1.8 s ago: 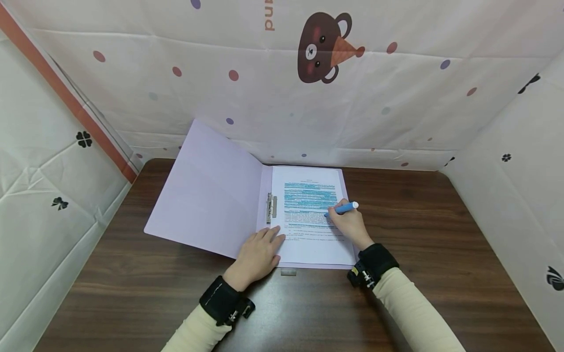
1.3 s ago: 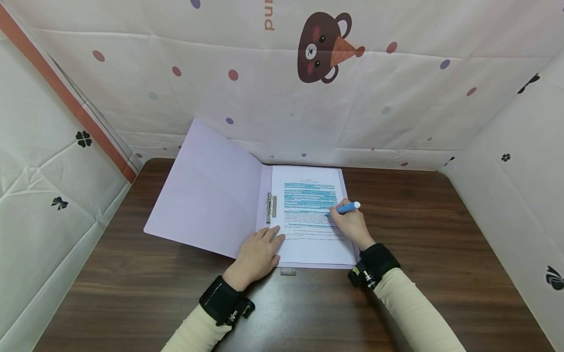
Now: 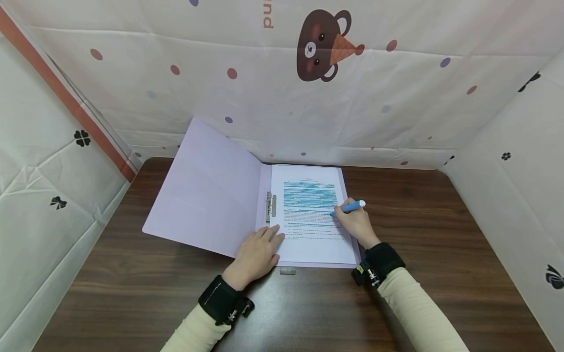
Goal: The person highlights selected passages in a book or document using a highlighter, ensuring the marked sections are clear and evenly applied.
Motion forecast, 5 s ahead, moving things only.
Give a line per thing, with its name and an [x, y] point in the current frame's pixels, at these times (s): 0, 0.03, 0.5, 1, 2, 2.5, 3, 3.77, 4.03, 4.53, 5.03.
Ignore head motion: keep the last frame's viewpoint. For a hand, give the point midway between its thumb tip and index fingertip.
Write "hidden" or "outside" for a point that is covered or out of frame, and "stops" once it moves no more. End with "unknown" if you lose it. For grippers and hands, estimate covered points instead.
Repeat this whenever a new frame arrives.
blue highlighter: [350, 208] [350, 208] [352, 208] [355, 208] [357, 208] [359, 209] [358, 208] [345, 205] [340, 206] [330, 204] [320, 205]
right hand: [342, 213] [342, 213] [345, 213] [348, 213] [351, 212] [351, 211] [350, 211] [338, 207] [333, 208] [322, 208] [312, 209]

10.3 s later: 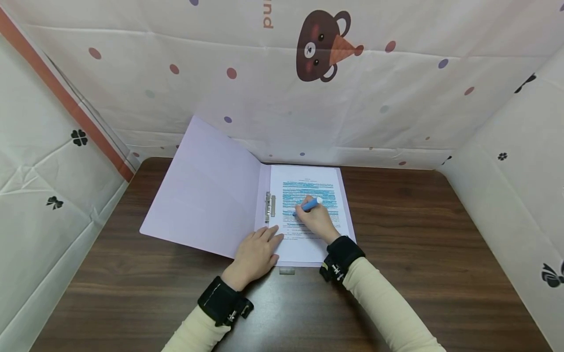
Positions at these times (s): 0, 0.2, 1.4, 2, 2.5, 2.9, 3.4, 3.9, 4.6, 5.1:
blue highlighter: [308, 206] [310, 206] [314, 207] [316, 206] [318, 206] [319, 206] [322, 207] [325, 207] [328, 208] [330, 208]
right hand: [303, 211] [304, 211] [308, 211] [310, 212] [312, 211] [314, 211] [316, 212] [319, 212] [322, 212] [326, 212]

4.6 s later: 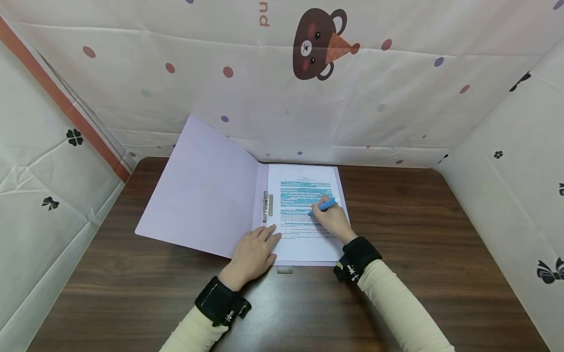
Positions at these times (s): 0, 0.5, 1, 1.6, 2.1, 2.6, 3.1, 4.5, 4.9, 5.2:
blue highlighter: [325, 206] [328, 207] [331, 207] [334, 206] [336, 206] [340, 207] [343, 207] [350, 207] stops
right hand: [320, 211] [323, 211] [326, 211] [328, 211] [331, 211] [334, 211] [337, 211] [344, 212] stops

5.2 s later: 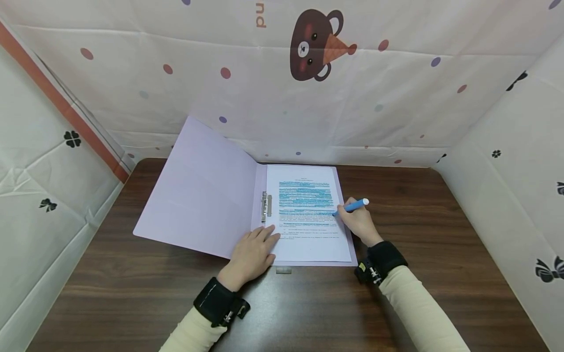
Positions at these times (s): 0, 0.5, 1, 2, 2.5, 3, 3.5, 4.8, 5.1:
blue highlighter: [352, 207] [353, 207] [354, 207] [355, 207] [351, 205] [337, 204] [325, 203] [299, 206] [296, 207]
right hand: [346, 212] [346, 211] [347, 212] [346, 211] [343, 209] [330, 208] [317, 207] [290, 211] [288, 211]

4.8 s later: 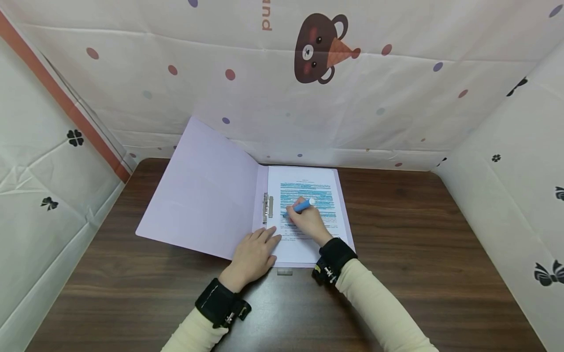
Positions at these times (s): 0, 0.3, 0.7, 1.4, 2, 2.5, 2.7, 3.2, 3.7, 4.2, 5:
blue highlighter: [300, 207] [298, 208] [296, 208] [295, 208] [299, 208] [302, 208] [303, 208] [306, 208] [309, 208] [312, 208] [316, 209]
right hand: [292, 212] [290, 212] [289, 213] [289, 213] [293, 213] [296, 213] [297, 213] [300, 213] [303, 213] [305, 213] [310, 213]

